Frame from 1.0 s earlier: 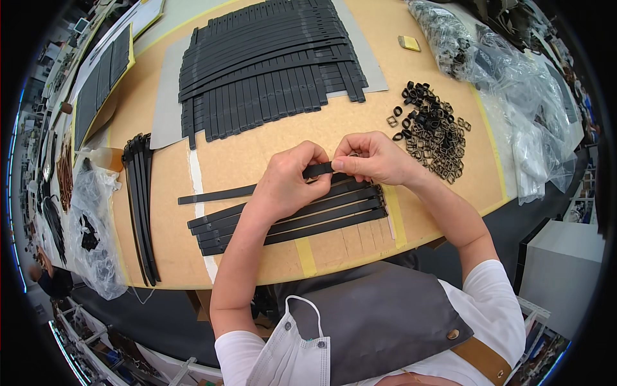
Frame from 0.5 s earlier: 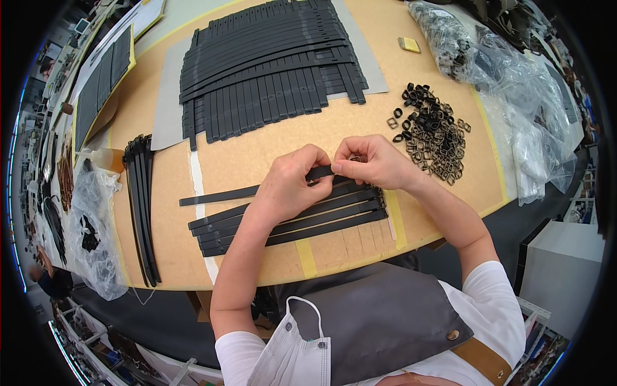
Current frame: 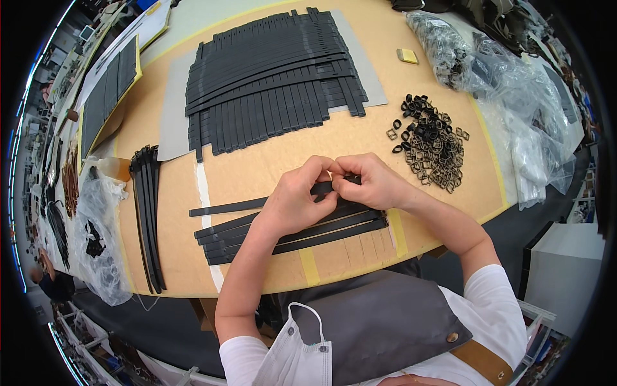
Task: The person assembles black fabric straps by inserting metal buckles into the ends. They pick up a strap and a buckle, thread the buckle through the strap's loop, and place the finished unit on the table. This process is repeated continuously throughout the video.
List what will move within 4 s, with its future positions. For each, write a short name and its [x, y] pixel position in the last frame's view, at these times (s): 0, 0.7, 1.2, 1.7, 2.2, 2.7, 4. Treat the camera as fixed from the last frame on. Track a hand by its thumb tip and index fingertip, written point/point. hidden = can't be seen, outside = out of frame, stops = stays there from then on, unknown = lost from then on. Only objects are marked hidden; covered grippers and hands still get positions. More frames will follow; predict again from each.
black strap: [266, 84] [266, 84] [265, 93] [262, 98] [253, 141] [263, 164] [268, 195]
left hand: [331, 194]/[332, 171] [327, 175]/[327, 166] [326, 174]/[329, 168] [305, 159]/[310, 146] [279, 145]/[278, 114] [282, 165]/[287, 145] [331, 172]/[328, 154]
right hand: [336, 185]/[338, 186] [342, 155]/[353, 152] [347, 85]/[346, 79] [347, 94]/[349, 89] [331, 123]/[331, 117] [335, 150]/[331, 146] [332, 164]/[329, 144]

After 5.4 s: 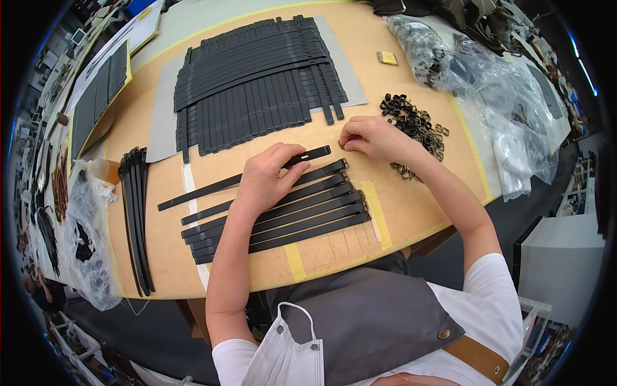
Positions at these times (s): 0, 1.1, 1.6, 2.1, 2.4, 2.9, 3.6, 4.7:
black strap: [245, 178] [246, 192] [246, 182] [247, 180] [245, 183] [250, 188] stops
small metal buckle: [342, 146] [316, 168] [307, 161] [310, 154] [316, 166] hidden hidden hidden
left hand: [307, 164]/[302, 151] [313, 181]/[309, 167] [311, 173]/[303, 157] [299, 167]/[294, 155] [309, 175]/[307, 161] [308, 181]/[301, 167] [306, 180]/[300, 169] [310, 182]/[307, 171]
right hand: [349, 147]/[347, 142] [319, 173]/[320, 163] [312, 158]/[314, 149] [335, 140]/[321, 138] [316, 162]/[305, 158] [311, 167]/[315, 172] [311, 169]/[317, 172] [313, 175]/[317, 177]

